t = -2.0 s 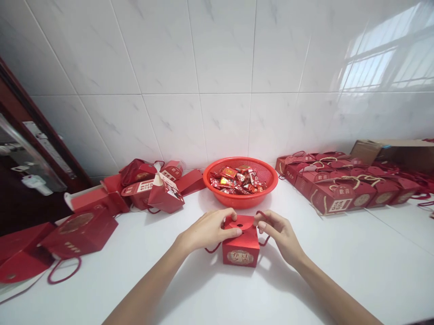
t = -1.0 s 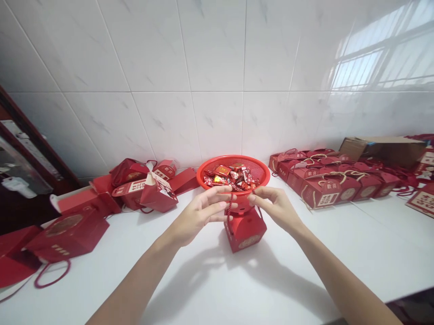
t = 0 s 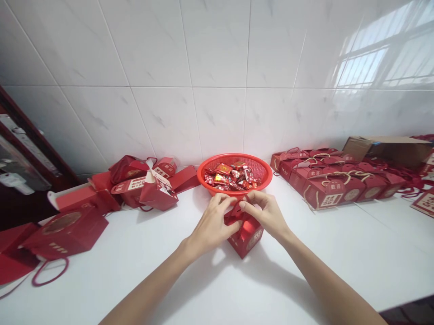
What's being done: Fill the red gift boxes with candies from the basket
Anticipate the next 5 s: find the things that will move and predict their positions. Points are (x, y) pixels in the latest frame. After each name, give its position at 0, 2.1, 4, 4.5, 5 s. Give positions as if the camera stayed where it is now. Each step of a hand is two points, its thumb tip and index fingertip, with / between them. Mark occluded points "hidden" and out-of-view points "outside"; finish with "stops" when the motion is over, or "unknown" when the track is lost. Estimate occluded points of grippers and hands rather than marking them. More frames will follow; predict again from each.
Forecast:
red gift box with rope handles: (245, 231) (393, 218) hidden hidden (374, 203)
red gift box with white lining and no handles: (15, 255) hidden hidden hidden (120, 233)
red gift box with gold emblem and loop handle: (68, 233) (68, 233) (68, 233) (141, 210) (169, 201)
red gift box with raised flap: (159, 191) (159, 191) (159, 191) (176, 188) (192, 185)
left hand: (237, 221)/(241, 203) (253, 253)/(261, 259) unknown
right hand: (239, 202)/(248, 208) (389, 187)/(387, 190) unknown

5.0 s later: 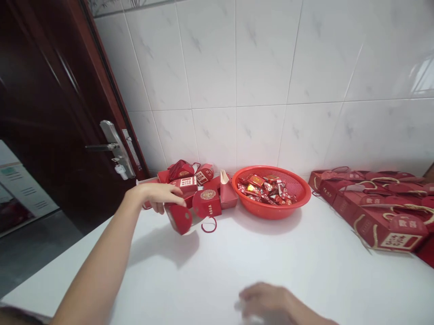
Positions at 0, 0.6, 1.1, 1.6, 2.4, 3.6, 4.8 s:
red gift box with white lining and no handles: (182, 215) (264, 244) (257, 237) (263, 248) (261, 246) (255, 240) (256, 233)
left hand: (188, 206)/(186, 200) (261, 223)/(260, 216) (253, 218)/(255, 209) (263, 251)/(267, 232) (251, 239)/(253, 232) (249, 219)/(251, 209) (239, 233)/(247, 207)
right hand: (258, 323)/(240, 286) (269, 254)/(269, 209) (278, 228)/(273, 229) (283, 223)/(282, 228) (281, 223)/(278, 228) (267, 253)/(267, 213) (273, 235)/(274, 210)

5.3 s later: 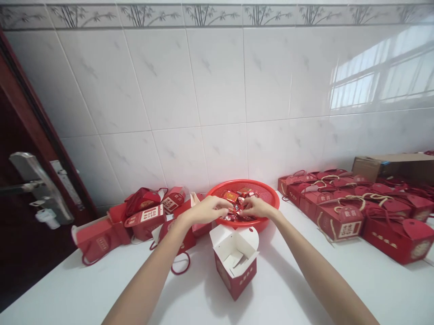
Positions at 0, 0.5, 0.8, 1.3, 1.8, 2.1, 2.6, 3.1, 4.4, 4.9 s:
handful of red and gold wrapped candies: hidden hidden (247, 206) (251, 194) (251, 192) (251, 190) (253, 192) (248, 193) (244, 194) (252, 191)
red patterned wrapped candy: hidden hidden hidden (232, 197) (234, 195) (232, 195) (237, 200) (235, 196) (237, 205) hidden
left hand: (229, 211)/(235, 210) (231, 223)/(237, 217) (235, 223)/(236, 220) (239, 203)/(237, 194) (233, 201)/(235, 191) (229, 202)/(233, 193) (233, 201)/(236, 195) (242, 202)/(239, 191) (239, 201)/(240, 197) (243, 219)/(243, 208)
right hand: (242, 214)/(243, 211) (249, 216)/(252, 216) (249, 207)/(254, 208) (253, 189)/(254, 194) (253, 191)/(253, 191) (249, 191)/(250, 191) (249, 191)/(249, 190) (246, 198)/(244, 194) (239, 191)/(238, 194) (247, 190)/(250, 187)

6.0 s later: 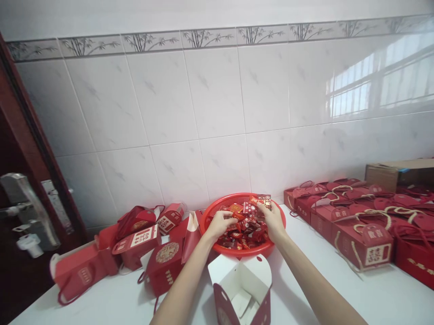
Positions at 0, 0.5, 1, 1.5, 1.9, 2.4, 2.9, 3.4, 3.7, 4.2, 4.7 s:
handful of red and gold wrapped candies: (258, 205) (258, 205) (259, 205) (258, 204) (260, 204) (267, 200) (268, 200) (267, 200) (265, 200) (256, 203) (255, 203)
white and red wrapped candy: hidden hidden hidden hidden hidden hidden (252, 214) (239, 210) (239, 211) (238, 212) (235, 211)
left hand: (243, 220)/(235, 222) (240, 212)/(234, 218) (236, 212)/(232, 218) (247, 240)/(252, 239) (246, 249)/(250, 245) (250, 228)/(261, 226) (245, 219)/(254, 217) (231, 216)/(236, 209) (233, 215)/(237, 209) (239, 212)/(236, 211) (238, 209)/(238, 206)
right hand: (255, 201)/(259, 201) (255, 201)/(259, 202) (255, 201)/(258, 201) (256, 202)/(260, 202) (256, 200)/(261, 202) (265, 198)/(271, 200) (265, 198)/(269, 199) (263, 198)/(267, 199) (262, 198)/(265, 199) (253, 202)/(254, 203) (250, 203)/(252, 202)

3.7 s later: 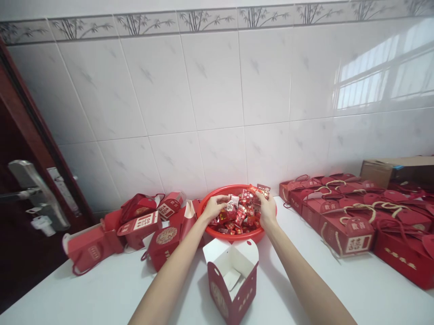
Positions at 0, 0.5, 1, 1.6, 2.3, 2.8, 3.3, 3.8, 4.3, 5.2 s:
red gift box with white lining and no handles: (232, 280) (232, 280) (232, 280) (232, 280) (234, 284) (233, 289) stops
handful of red and gold wrapped candies: (258, 192) (249, 195) (248, 195) (243, 197) (235, 221) (227, 230) (229, 231) (239, 278) (236, 285) (232, 296)
white and red wrapped candy: (233, 202) (231, 203) (228, 202) (215, 215) (221, 306) (221, 306) (221, 306) (221, 306) (221, 306) hidden
left hand: (228, 205)/(232, 199) (233, 203)/(231, 201) (232, 200)/(233, 197) (220, 218)/(220, 198) (225, 260)/(234, 243) (210, 295)/(222, 251) (210, 297)/(221, 252) (209, 308)/(226, 267) unknown
right hand: (255, 190)/(259, 191) (245, 194)/(247, 195) (243, 195)/(245, 194) (238, 207)/(237, 199) (234, 232)/(244, 228) (227, 245)/(234, 240) (226, 248)/(223, 231) (249, 285)/(227, 291) unknown

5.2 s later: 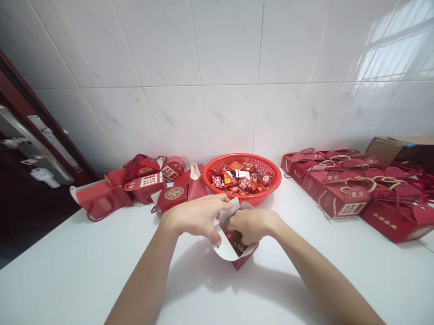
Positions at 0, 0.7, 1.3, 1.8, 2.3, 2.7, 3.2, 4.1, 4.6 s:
red gift box with white lining and no handles: (237, 237) (238, 235) (249, 238) (251, 242) (250, 240) (253, 241) (253, 240) (251, 239) (339, 236)
left hand: (221, 244)/(227, 223) (223, 243)/(233, 214) (244, 243)/(249, 231) (247, 230)/(246, 205) (241, 228)/(249, 215) (250, 242)/(249, 217) (248, 235)/(244, 215) (246, 234)/(244, 213) (244, 238)/(247, 219)
right hand: (247, 240)/(240, 245) (248, 233)/(234, 231) (256, 229)/(254, 200) (261, 223)/(252, 216) (261, 228)/(253, 211) (254, 246)/(251, 212) (257, 235)/(251, 211) (240, 245)/(246, 212) (331, 234)/(337, 211)

